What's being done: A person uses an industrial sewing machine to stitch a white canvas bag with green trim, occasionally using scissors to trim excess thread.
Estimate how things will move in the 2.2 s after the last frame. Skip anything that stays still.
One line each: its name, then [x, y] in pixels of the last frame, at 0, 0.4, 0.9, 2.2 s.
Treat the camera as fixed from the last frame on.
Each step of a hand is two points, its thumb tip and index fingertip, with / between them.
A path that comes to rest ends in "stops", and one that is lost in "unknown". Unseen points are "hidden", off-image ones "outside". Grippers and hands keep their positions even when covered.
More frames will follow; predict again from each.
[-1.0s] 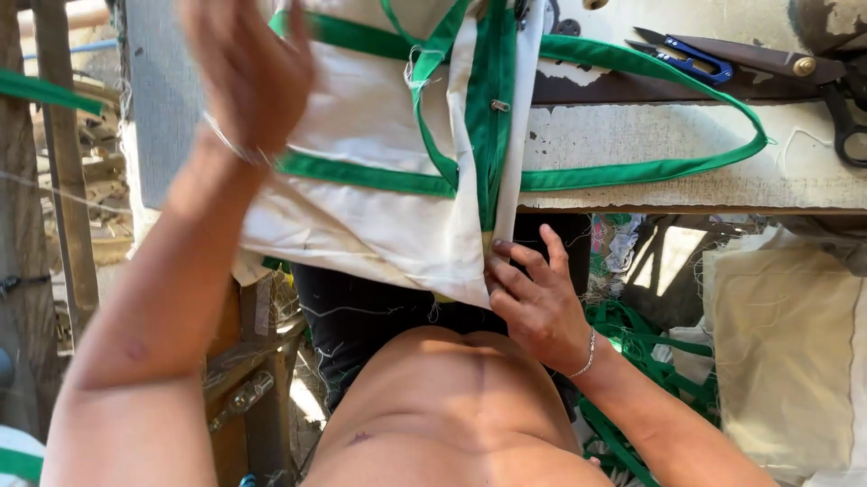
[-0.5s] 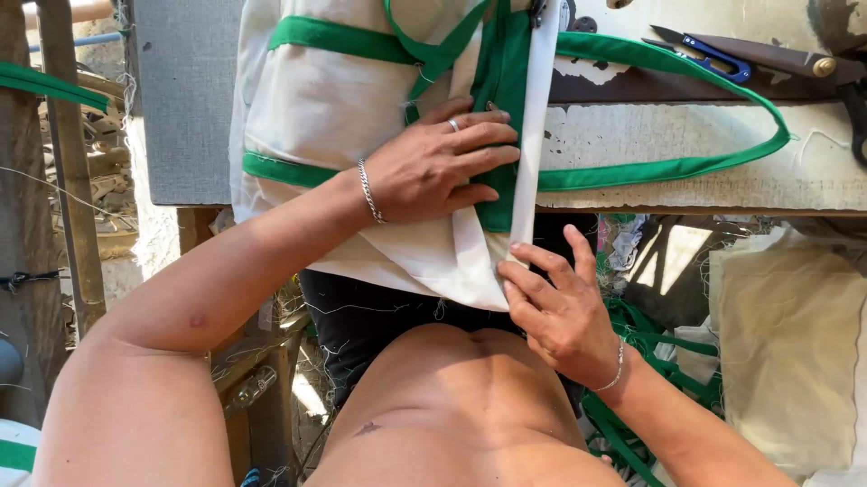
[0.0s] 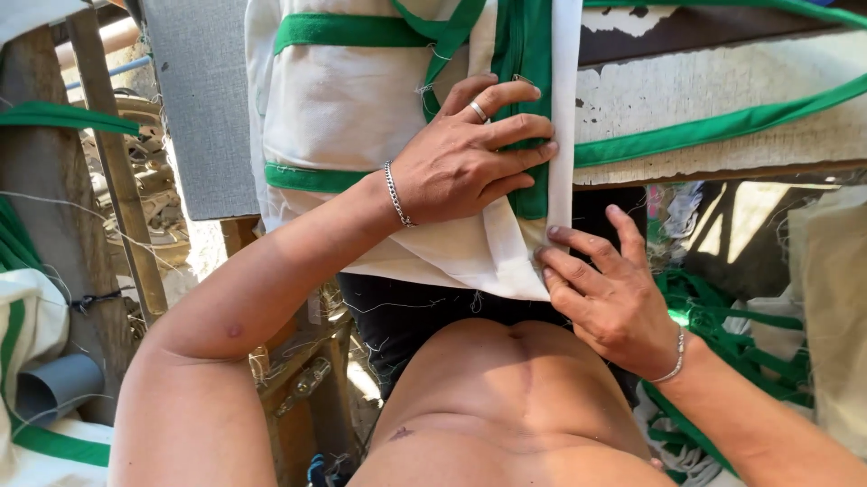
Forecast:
white canvas bag with green trim: [390, 116] [396, 95] [401, 103] [392, 102]
left hand: [535, 178]/[550, 153] [537, 152]/[560, 128] [523, 234]/[544, 173] [508, 235]/[546, 191]
right hand: [562, 283]/[549, 280] [566, 262]/[554, 256] [569, 259]/[552, 257] [568, 262]/[545, 255]

